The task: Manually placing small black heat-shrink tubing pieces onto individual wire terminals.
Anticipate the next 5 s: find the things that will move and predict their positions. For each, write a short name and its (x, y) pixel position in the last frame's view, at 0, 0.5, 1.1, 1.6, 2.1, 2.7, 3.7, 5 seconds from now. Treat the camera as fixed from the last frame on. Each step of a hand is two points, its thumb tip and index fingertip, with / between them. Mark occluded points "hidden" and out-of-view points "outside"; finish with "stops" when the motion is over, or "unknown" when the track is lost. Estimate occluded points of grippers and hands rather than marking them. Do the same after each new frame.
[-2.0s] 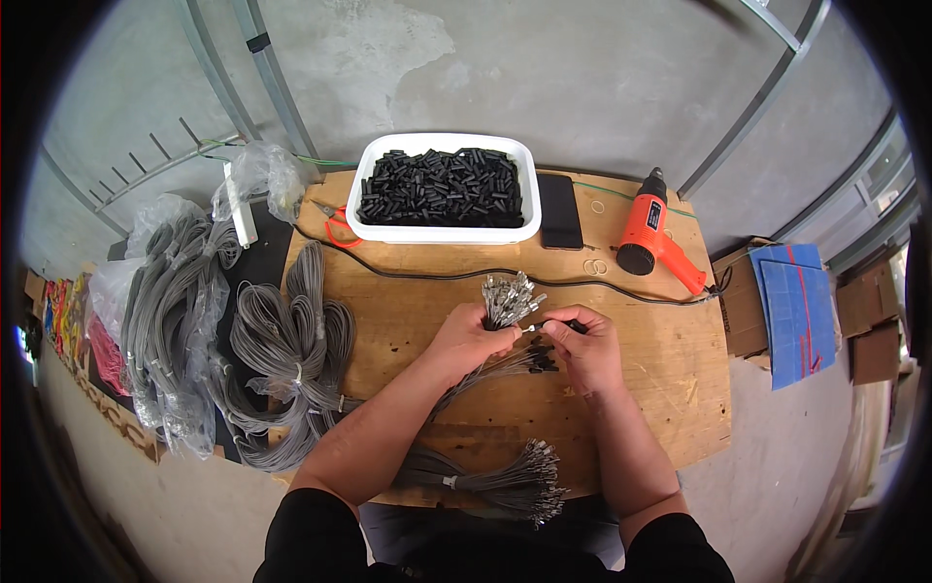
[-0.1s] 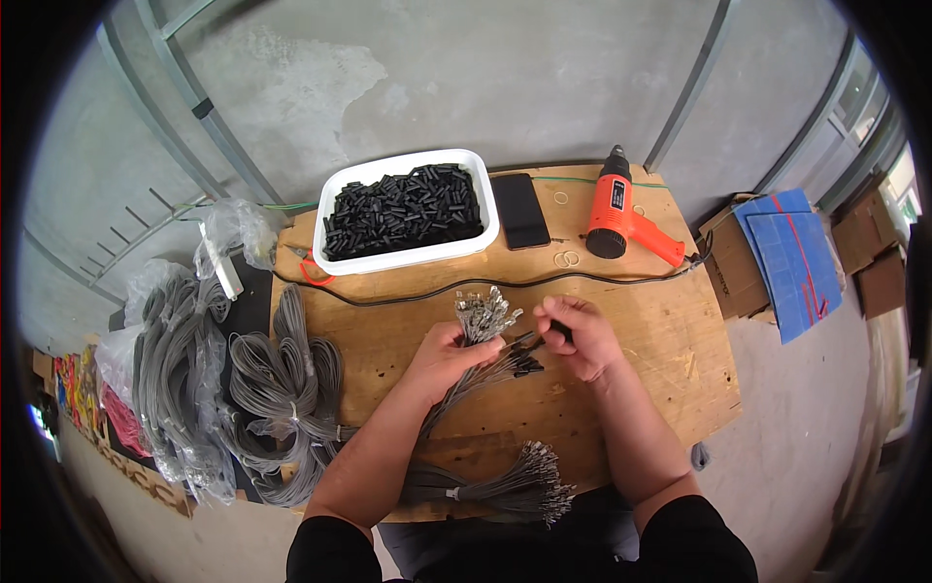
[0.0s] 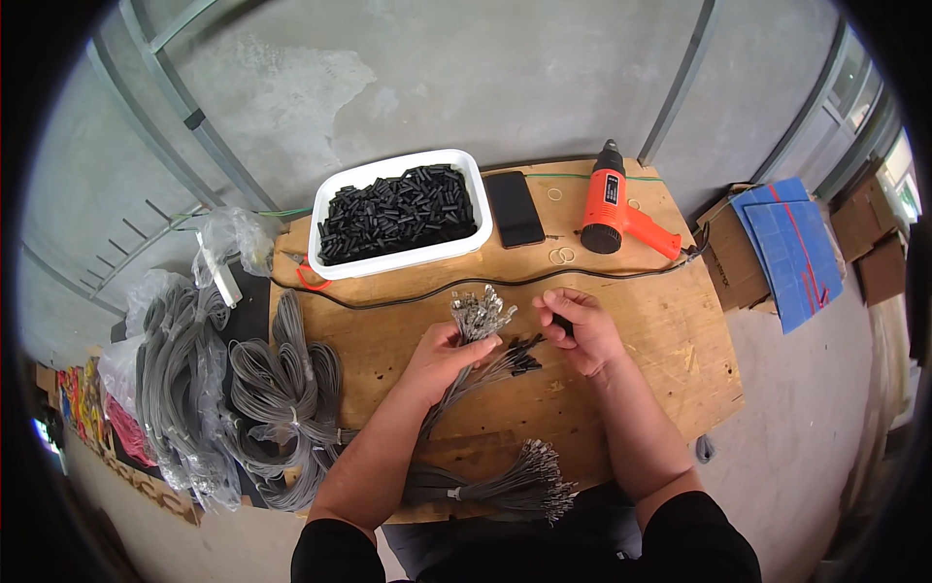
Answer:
handful of black heat-shrink tubing pieces: (562, 325) (541, 324) (553, 322) (552, 323) (548, 335) (540, 321) (549, 320) (537, 346)
right hand: (549, 296)/(540, 304) (515, 330)/(514, 329) (551, 301)/(531, 297) (546, 300)/(533, 294) (529, 318)/(522, 306) (519, 325)/(515, 315) (523, 318)/(519, 314) (523, 317)/(515, 324)

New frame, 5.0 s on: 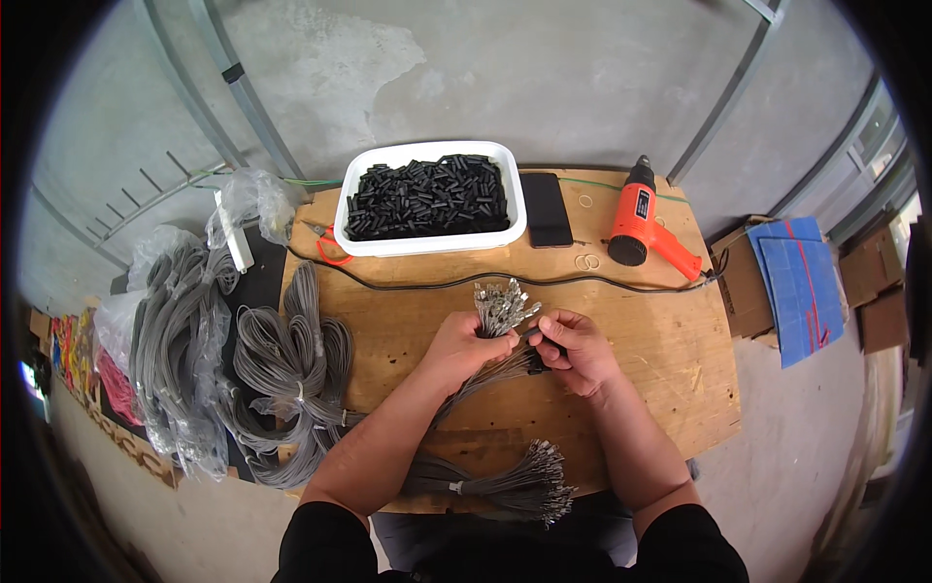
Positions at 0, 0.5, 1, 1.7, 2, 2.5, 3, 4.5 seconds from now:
handful of black heat-shrink tubing pieces: (558, 345) (569, 329) (563, 319) (559, 320) (557, 320) (559, 322) (555, 327) (578, 329)
right hand: (548, 316)/(538, 322) (565, 301)/(552, 307) (538, 318)/(533, 317) (535, 321)/(524, 315) (534, 320)/(529, 320) (531, 324)/(526, 316) (529, 333)/(532, 332) (575, 302)/(563, 304)

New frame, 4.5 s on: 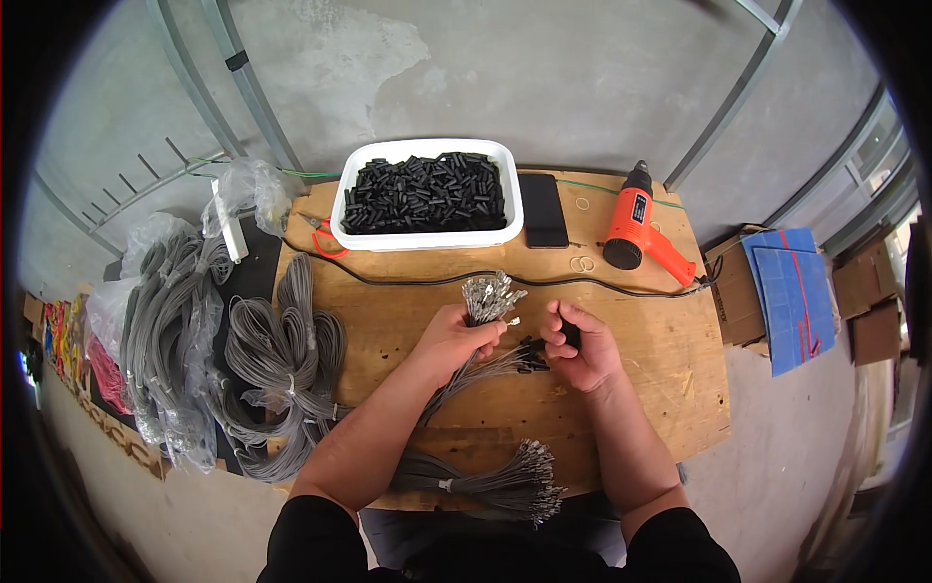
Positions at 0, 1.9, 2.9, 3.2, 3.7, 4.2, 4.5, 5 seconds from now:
bundle of grey wires with metal terminals: (485, 306) (494, 311) (496, 311) (496, 313) (500, 318) (499, 311) (515, 310) (496, 303)
handful of black heat-shrink tubing pieces: (569, 332) hidden (552, 344) (553, 345) (561, 322) (561, 327) (570, 327) (573, 328)
left hand: (502, 328)/(501, 328) (509, 334)/(506, 336) (510, 335)/(509, 334) (509, 337)/(509, 336) (510, 345)/(511, 343) (512, 336)/(510, 336) (521, 334)/(517, 335) (507, 328)/(505, 324)

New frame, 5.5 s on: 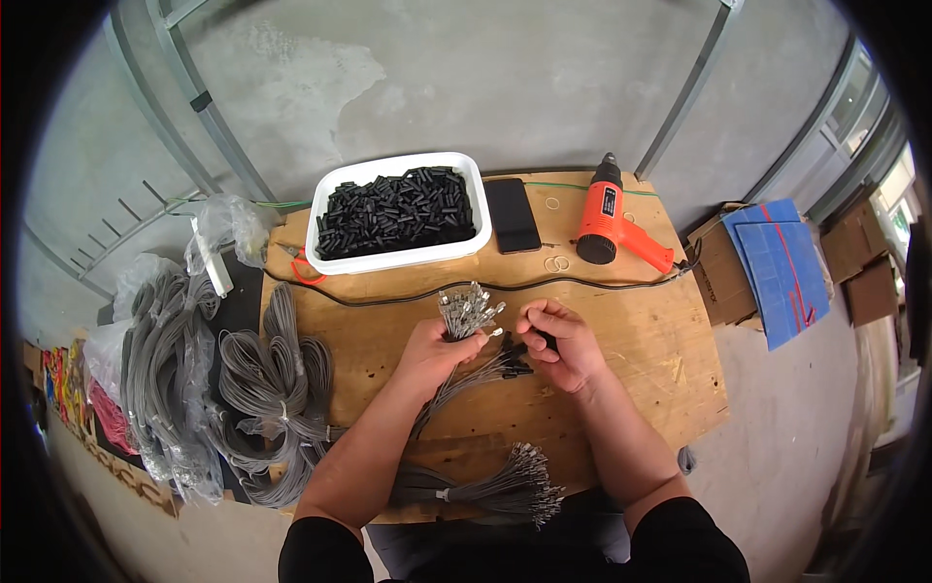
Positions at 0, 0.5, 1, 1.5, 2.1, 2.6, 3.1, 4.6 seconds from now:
handful of black heat-shrink tubing pieces: (546, 338) (533, 325) (537, 327) (535, 330) (537, 343) (533, 349) (541, 322) (521, 339)
right hand: (536, 312)/(527, 309) (515, 327)/(512, 317) (514, 326)/(509, 318) (510, 330)/(507, 324) (526, 315)/(516, 320) (517, 322)/(510, 327) (522, 317)/(517, 309) (498, 343)/(501, 342)

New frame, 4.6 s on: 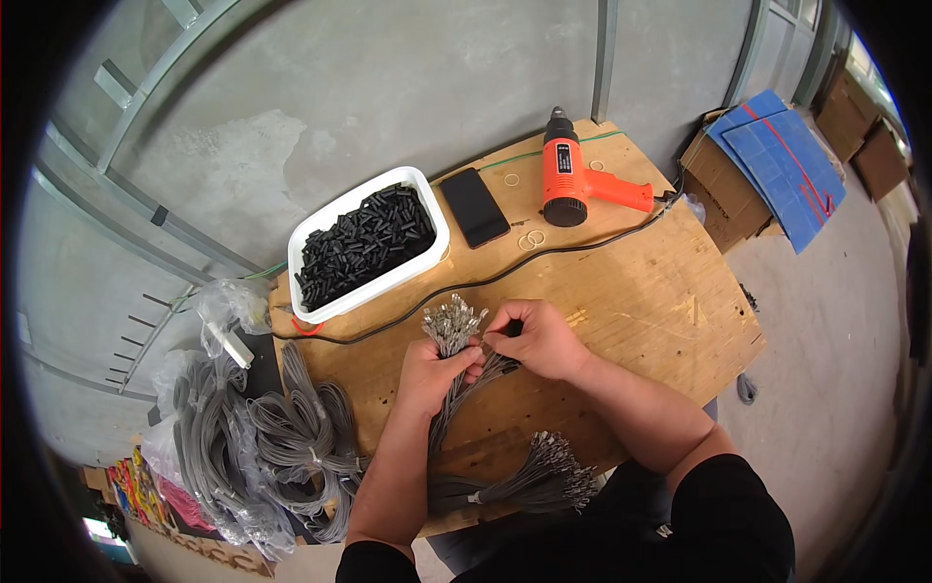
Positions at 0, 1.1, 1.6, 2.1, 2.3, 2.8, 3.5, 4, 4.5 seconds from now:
handful of black heat-shrink tubing pieces: (513, 328) (543, 308) (529, 331) (522, 315) (522, 315) (527, 313) (524, 316) (522, 340) (523, 340)
right hand: (491, 339)/(494, 337) (530, 287)/(514, 277) (507, 310)/(493, 308) (498, 325)/(498, 318) (498, 325)/(495, 317) (501, 321)/(494, 315) (500, 320)/(498, 319) (501, 317)/(496, 327) (499, 321)/(496, 330)

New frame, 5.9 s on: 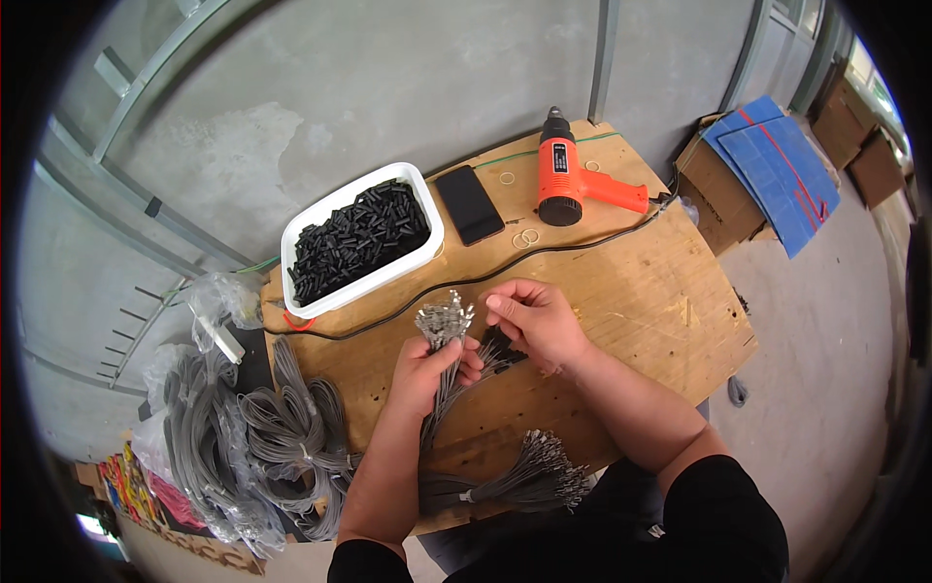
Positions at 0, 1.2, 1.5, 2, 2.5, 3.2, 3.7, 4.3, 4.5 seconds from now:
handful of black heat-shrink tubing pieces: hidden hidden (542, 294) (531, 319) (522, 326) (520, 324) (513, 311) stops
right hand: (488, 307)/(485, 305) (494, 314)/(494, 321) (538, 267)/(525, 268) (509, 296)/(503, 291) (502, 310)/(493, 304) (501, 307)/(496, 300) (496, 319)/(492, 310) stops

